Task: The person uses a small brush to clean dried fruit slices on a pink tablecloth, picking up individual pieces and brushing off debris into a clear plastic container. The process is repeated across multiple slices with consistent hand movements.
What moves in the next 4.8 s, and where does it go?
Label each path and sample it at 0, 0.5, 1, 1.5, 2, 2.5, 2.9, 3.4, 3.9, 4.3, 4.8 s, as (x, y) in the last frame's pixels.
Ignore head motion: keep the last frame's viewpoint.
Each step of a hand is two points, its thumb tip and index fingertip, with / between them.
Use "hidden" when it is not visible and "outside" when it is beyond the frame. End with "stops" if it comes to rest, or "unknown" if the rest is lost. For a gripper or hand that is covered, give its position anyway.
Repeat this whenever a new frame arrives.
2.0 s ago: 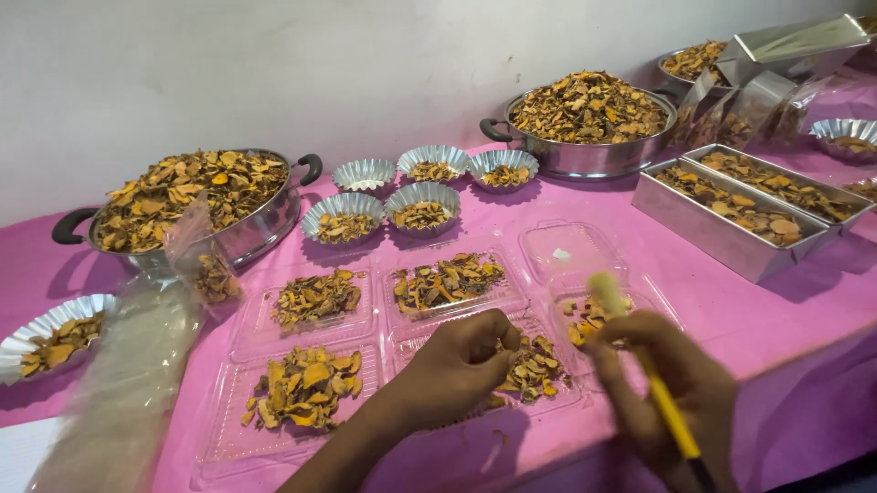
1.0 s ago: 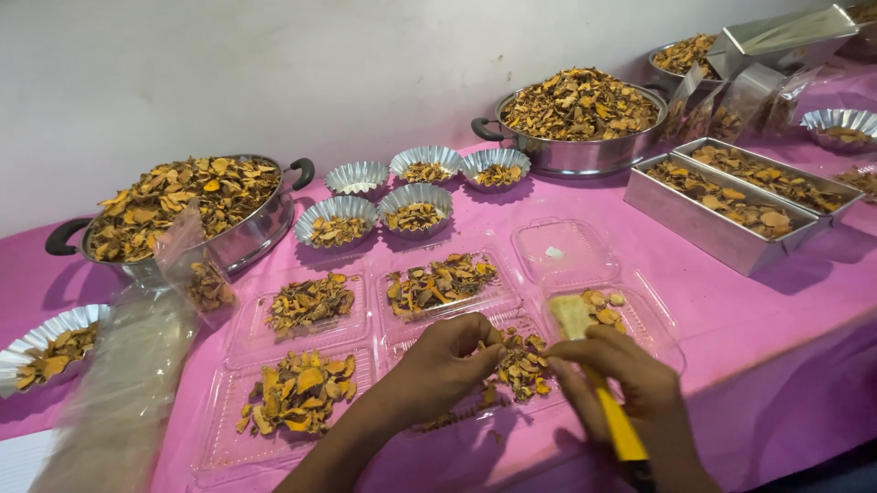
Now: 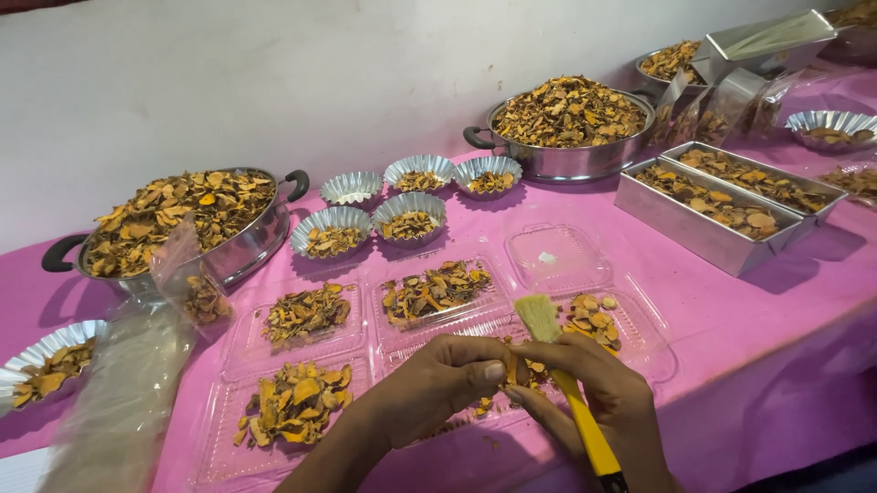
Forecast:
yellow-handled paintbrush: (578, 408) (578, 401) (615, 391) (621, 398) (628, 414) (582, 401) (590, 398) (582, 401) (609, 405) (618, 388) (604, 426)
dried orange-brown slice: (511, 367) (515, 355) (504, 346) (505, 343) (508, 352) (511, 362) (527, 360) (520, 364) (506, 347) stops
left hand: (505, 369)/(515, 391) (511, 372)/(509, 381) (502, 360)/(496, 372) (504, 356)/(497, 370) (500, 359)/(496, 370) (510, 378)/(510, 385) (514, 367)/(515, 376) (512, 365)/(515, 374) (507, 357)/(498, 367) stops
right hand: (509, 393)/(516, 347) (515, 387)/(521, 345) (567, 367)/(567, 325) (565, 368)/(566, 360) (567, 376)/(564, 408) (524, 380)/(520, 357) (538, 391)/(534, 376) (528, 405)/(519, 378) (576, 388)/(547, 369) (592, 367)/(596, 341) (575, 395)/(558, 388)

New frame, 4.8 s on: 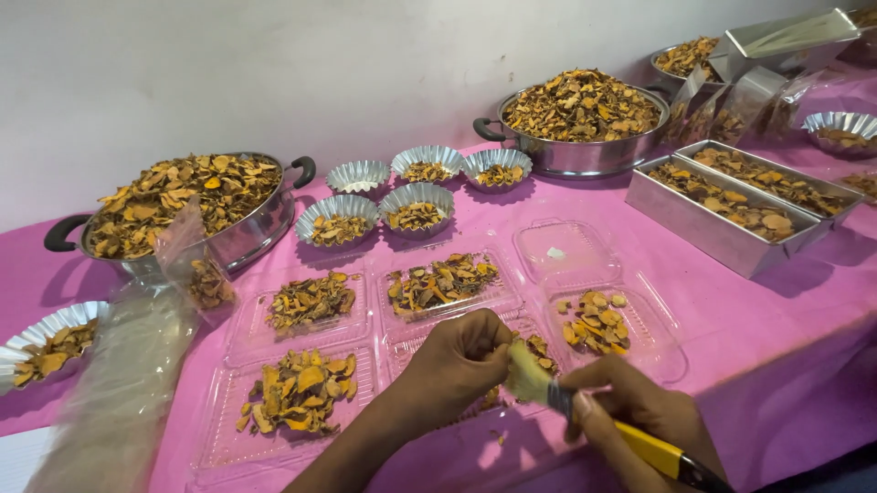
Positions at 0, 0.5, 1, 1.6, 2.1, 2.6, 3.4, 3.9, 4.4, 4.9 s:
yellow-handled paintbrush: (619, 429) (648, 414) (591, 430) (609, 389) (649, 341) (627, 360) (595, 372) (589, 372) (589, 371) (630, 403)
dried orange-brown slice: hidden hidden hidden hidden hidden (492, 365) (535, 360) (531, 363) (529, 364) hidden
left hand: (514, 351)/(505, 360) (518, 356)/(509, 365) (508, 346)/(499, 355) (520, 351)/(517, 360) (502, 357)/(501, 359) (509, 367)/(510, 376) (532, 365)/(532, 380) (521, 364)/(522, 378) (522, 369)/(523, 379) (508, 368)/(493, 370)
right hand: (590, 396)/(572, 387) (618, 381)/(603, 365) (573, 409)/(557, 392) (569, 375)/(553, 363) (593, 346)/(600, 341) (587, 361)/(579, 365) (547, 375)/(544, 351) (542, 375)/(539, 363) (544, 375)/(542, 365) (606, 384)/(590, 370)

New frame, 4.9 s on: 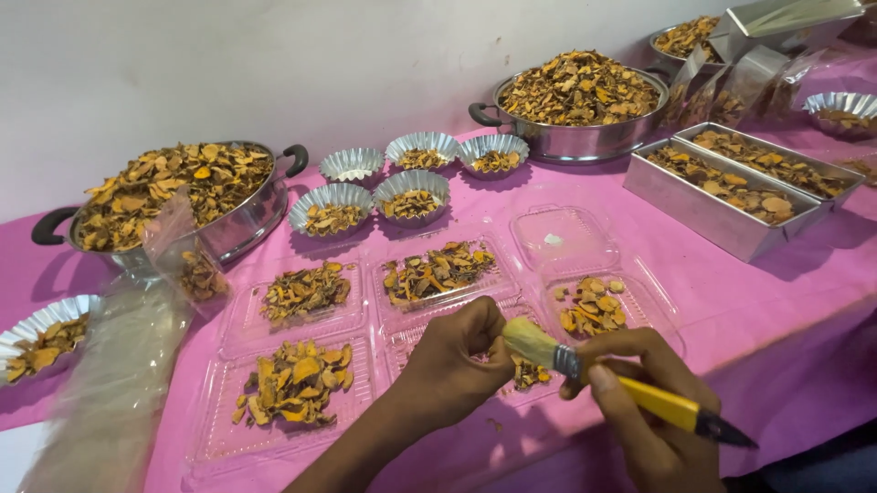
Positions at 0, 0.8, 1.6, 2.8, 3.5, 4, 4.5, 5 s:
yellow-handled paintbrush: (626, 388) (638, 365) (582, 371) (600, 374) (617, 414) (647, 387) (683, 385) (679, 311)
dried orange-brown slice: hidden hidden (528, 359) (522, 348) (512, 338) (505, 331) (565, 308) (628, 284)
left hand: (505, 355)/(490, 357) (498, 352)/(490, 357) (519, 358)/(515, 370) (519, 352)/(515, 362) (505, 335)/(504, 342) (503, 333)/(503, 338) (514, 338)/(516, 346) (497, 336)/(504, 334)
right hand: (602, 369)/(586, 355) (612, 346)/(603, 349) (541, 368)/(537, 351) (564, 357)/(563, 337) (580, 398)/(563, 379) (611, 367)/(587, 355) (629, 388)/(628, 368) (646, 300)/(633, 294)

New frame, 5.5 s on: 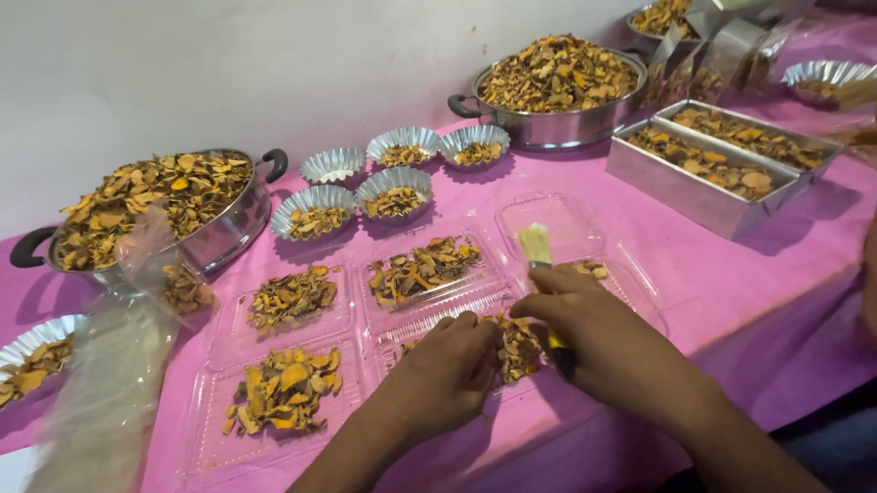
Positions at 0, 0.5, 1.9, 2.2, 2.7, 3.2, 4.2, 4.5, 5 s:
yellow-handled paintbrush: (550, 304) (531, 291) (591, 362) (588, 365) (535, 348) (553, 347) (629, 370) (627, 339) (621, 295)
dried orange-brown slice: hidden (496, 315) (478, 314) (479, 313) (492, 336) (509, 331) (497, 306) hidden hidden
left hand: (497, 360)/(490, 365) (499, 327)/(498, 331) (480, 309)/(464, 323) (475, 305)/(470, 321) (489, 325)/(481, 336) (507, 334)/(512, 337) (490, 310)/(494, 322) (496, 316)/(504, 323) (513, 352)/(516, 342)
right hand: (545, 344)/(519, 332) (500, 320)/(500, 322) (555, 358)/(543, 320) (560, 374)/(535, 340) (498, 351)/(499, 336) (519, 340)/(513, 355) (610, 336)/(577, 333) (597, 314)/(568, 310) (575, 295)/(574, 291)

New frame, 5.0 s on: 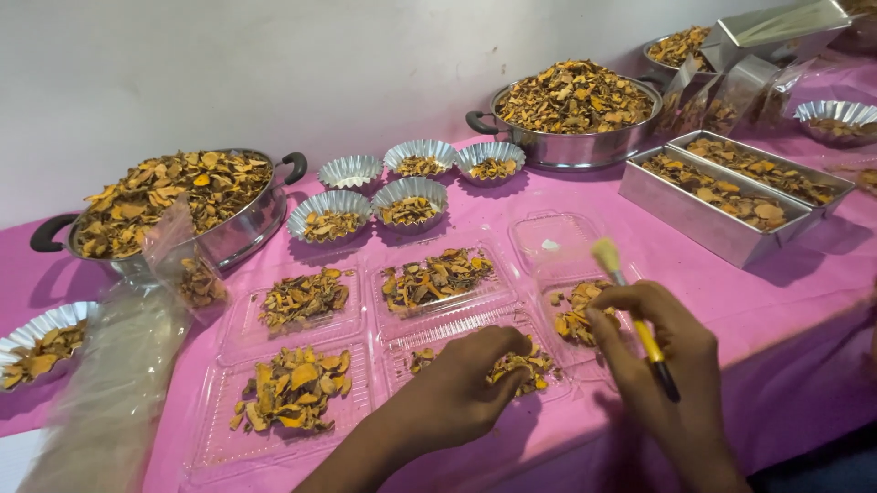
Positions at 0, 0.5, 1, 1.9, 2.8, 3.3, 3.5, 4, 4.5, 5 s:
yellow-handled paintbrush: (637, 320) (613, 340) (625, 386) (584, 366) (625, 385) (618, 404) (639, 371) (643, 320) (555, 338) (552, 330)
dried orange-brown slice: hidden hidden (510, 330) (524, 341) (521, 339) (517, 338) (516, 337) hidden hidden hidden
left hand: (526, 370)/(529, 360) (510, 374)/(505, 389) (503, 327)/(506, 344) (517, 338)/(525, 353) (516, 342)/(508, 355) (509, 335)/(504, 346) (519, 342)/(511, 355) (521, 350)/(525, 354) (491, 353)/(490, 355) (476, 322)/(486, 318)
right hand: (591, 317)/(589, 313) (585, 335)/(569, 330) (599, 370)/(579, 358) (541, 363)/(540, 346) (598, 368)/(601, 330) (598, 384)/(573, 358) (610, 355)/(583, 332) (592, 319)/(594, 317) (559, 361)/(538, 362) (543, 354)/(522, 345)

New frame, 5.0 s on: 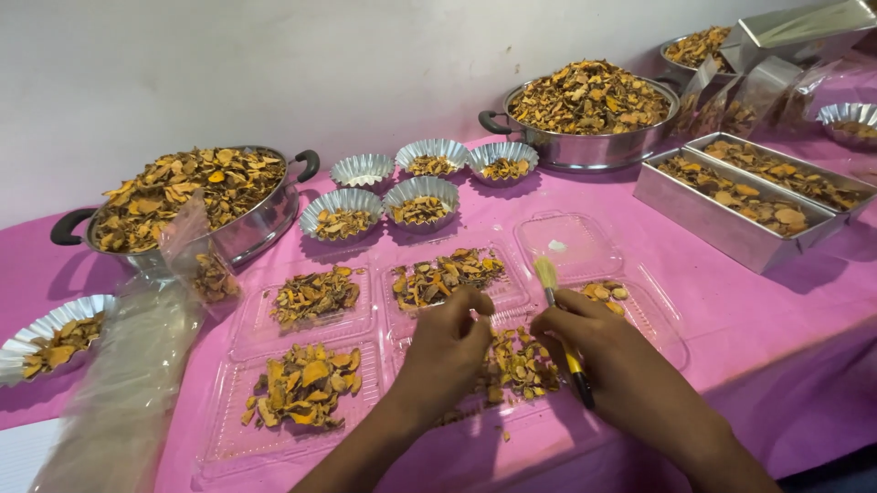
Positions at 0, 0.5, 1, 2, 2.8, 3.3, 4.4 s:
yellow-handled paintbrush: (563, 333) (527, 361) (514, 357) (569, 324) (561, 339) (619, 408) (605, 405)
left hand: (486, 323)/(496, 319) (434, 283)/(440, 289) (447, 290)/(454, 293) (510, 345)/(505, 359) (515, 350)/(503, 368) (508, 337)/(477, 352) (509, 332)/(477, 352)
right hand: (553, 357)/(532, 348) (494, 360)/(474, 357) (510, 407)/(484, 396) (526, 332)/(526, 347) (523, 352)/(522, 355) (597, 382)/(571, 367) (583, 375)/(556, 372)

